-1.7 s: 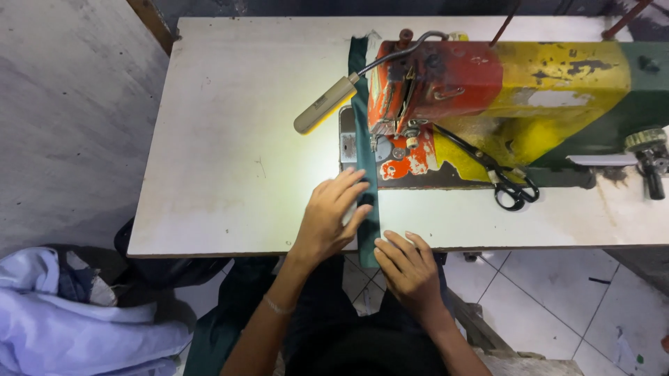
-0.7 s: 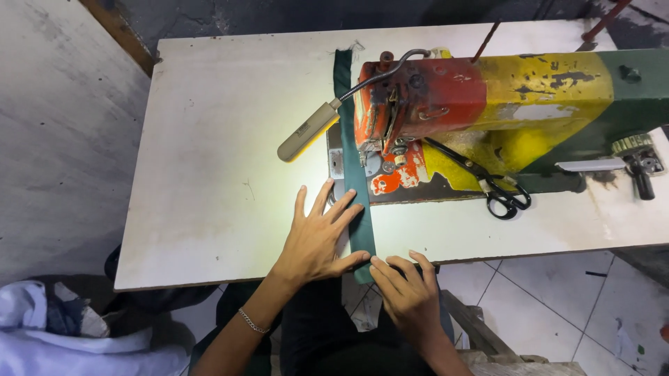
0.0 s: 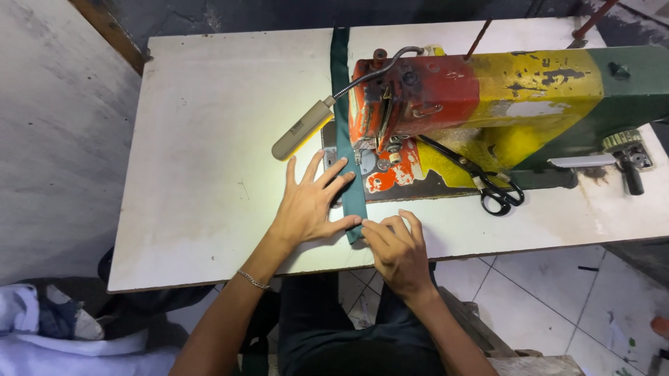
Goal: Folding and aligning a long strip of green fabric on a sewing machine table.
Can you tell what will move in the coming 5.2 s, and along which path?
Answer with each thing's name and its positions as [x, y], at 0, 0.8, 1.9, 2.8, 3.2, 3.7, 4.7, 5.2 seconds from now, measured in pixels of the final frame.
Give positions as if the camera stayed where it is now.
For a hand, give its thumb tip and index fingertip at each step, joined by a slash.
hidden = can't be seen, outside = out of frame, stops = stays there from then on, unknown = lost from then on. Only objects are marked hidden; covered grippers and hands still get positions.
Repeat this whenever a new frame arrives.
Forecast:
left hand: [362, 222]/[352, 176] [361, 224]/[355, 196] [361, 225]/[357, 195] [378, 268]/[371, 237] [379, 263]/[377, 235] [388, 274]/[370, 235] [384, 271]/[377, 235] [378, 269]/[377, 242]
right hand: [363, 236]/[363, 231] [362, 252]/[374, 238] [366, 254]/[368, 244] [369, 254]/[370, 237] [376, 257]/[374, 244] [375, 256]/[372, 243] [375, 256]/[371, 249] [376, 256]/[372, 251]

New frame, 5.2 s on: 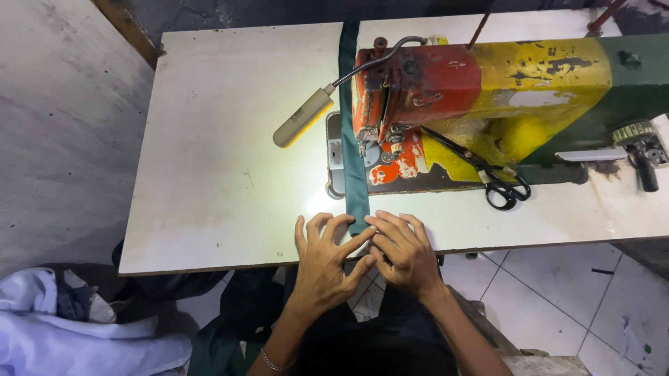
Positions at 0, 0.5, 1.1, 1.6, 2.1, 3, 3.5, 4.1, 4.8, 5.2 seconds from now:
long green fabric strip: [348, 128] [345, 124] [344, 123] [343, 112] [343, 99] [340, 71] [332, 57] [268, 150] [244, 193] [242, 195]
left hand: [374, 257]/[374, 231] [358, 211]/[355, 183] [359, 219]/[355, 184] [355, 205]/[354, 174] [353, 188]/[353, 158] [351, 159]/[347, 131] [346, 139]/[342, 110] [337, 210]/[304, 194] [168, 188]/[153, 183] [235, 218]/[232, 192]
right hand: [373, 246]/[370, 240] [362, 245]/[366, 237] [361, 244]/[366, 219] [354, 225]/[366, 217] [354, 202]/[365, 200] [359, 181]/[364, 169] [366, 179]/[370, 160] [370, 179]/[373, 162] [370, 179]/[364, 162] [216, 227]/[211, 196]

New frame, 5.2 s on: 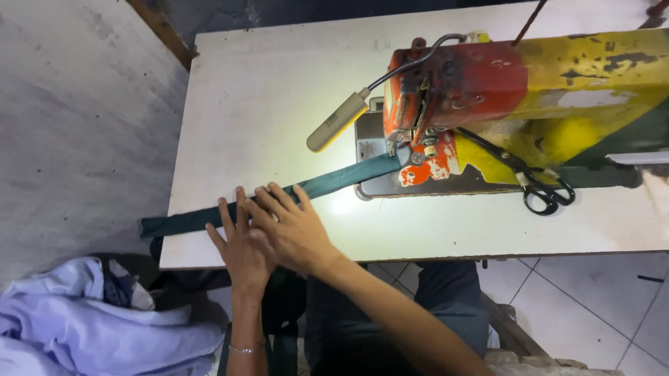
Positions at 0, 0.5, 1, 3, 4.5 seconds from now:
long green fabric strip: [272, 201] [266, 200] [262, 185] [264, 176] [238, 226]
black tailor's scissors: [517, 167] [517, 167] [517, 167] [517, 167] [368, 244]
left hand: [265, 222]/[262, 196] [220, 205]/[209, 188] [324, 190]/[317, 160] [395, 209]/[384, 163] [335, 244]/[308, 200]
right hand: [247, 231]/[243, 201] [356, 198]/[364, 171] [376, 193]/[385, 166] outside [380, 259]/[371, 250]

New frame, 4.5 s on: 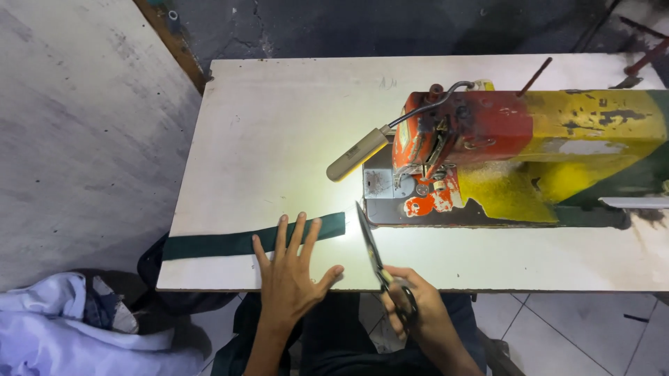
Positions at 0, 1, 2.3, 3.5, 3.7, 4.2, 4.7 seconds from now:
long green fabric strip: [249, 243] [265, 255] [316, 230] [336, 224] [334, 219] [358, 255] [368, 253]
black tailor's scissors: [380, 268] [380, 288] [530, 202] [530, 202] [530, 202] [530, 202] [528, 207]
left hand: [344, 266]/[320, 221] [369, 295]/[336, 233] [419, 235]/[423, 205] [278, 199]/[264, 174] [279, 198]/[260, 174] [303, 289]/[264, 233] [308, 249]/[284, 207]
right hand: [391, 284]/[379, 274] [371, 328]/[377, 305] [408, 264]/[411, 255] [442, 256]/[453, 228] [472, 233]/[484, 219] [489, 211]/[493, 199] [534, 240]/[533, 214]

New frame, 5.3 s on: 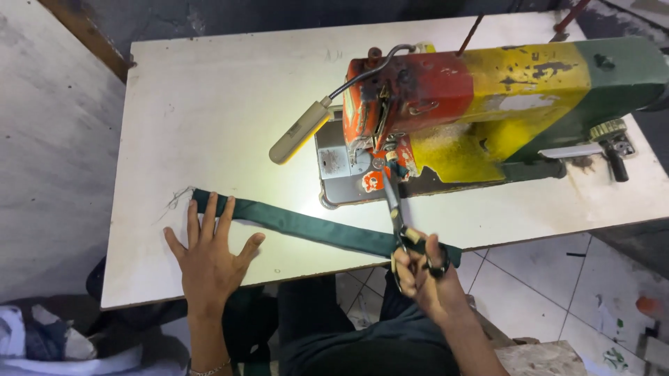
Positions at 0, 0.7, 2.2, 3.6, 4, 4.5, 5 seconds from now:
long green fabric strip: [326, 232] [327, 234] [309, 262] [353, 268] [355, 256] stops
black tailor's scissors: [398, 223] [471, 176] [485, 163] stops
left hand: [262, 235]/[231, 200] [262, 235]/[230, 199] [182, 225]/[182, 208] [354, 238]/[337, 192] [357, 223]/[345, 175] [356, 221]/[343, 174] [357, 221]/[340, 168]
right hand: [435, 236]/[401, 233] [457, 192]/[470, 176] [402, 287]/[394, 272] [349, 227]/[351, 201] [354, 215]/[356, 185] stops

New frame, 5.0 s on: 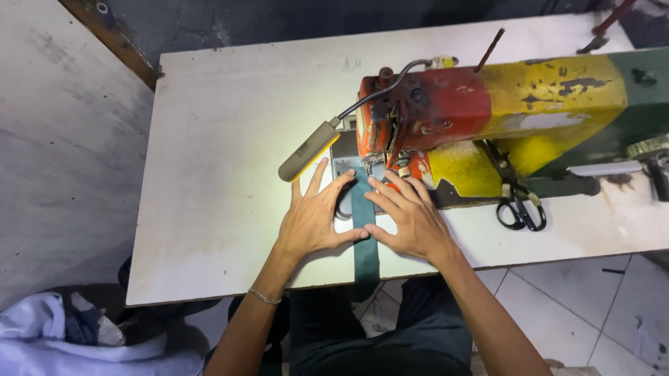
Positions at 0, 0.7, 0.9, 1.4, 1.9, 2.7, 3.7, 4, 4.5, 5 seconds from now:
long green fabric strip: [366, 267] [367, 270] [367, 270] [367, 258] [366, 253] [368, 262] [367, 250] [370, 244] [374, 240] [369, 237]
left hand: [369, 235]/[354, 179] [368, 234]/[356, 187] [369, 234]/[356, 187] [365, 226]/[353, 179] [363, 218]/[351, 190] [376, 254]/[352, 200] [372, 232]/[352, 183] [357, 197]/[353, 173] [361, 152]/[350, 140] [356, 149]/[347, 146]
right hand: [366, 228]/[368, 196] [367, 226]/[367, 197] [367, 226]/[366, 197] [369, 221]/[367, 195] [401, 268]/[403, 283] [377, 334]/[384, 342] [392, 308]/[399, 290] [380, 294]/[356, 280] [385, 295]/[365, 282] [385, 305]/[364, 294]

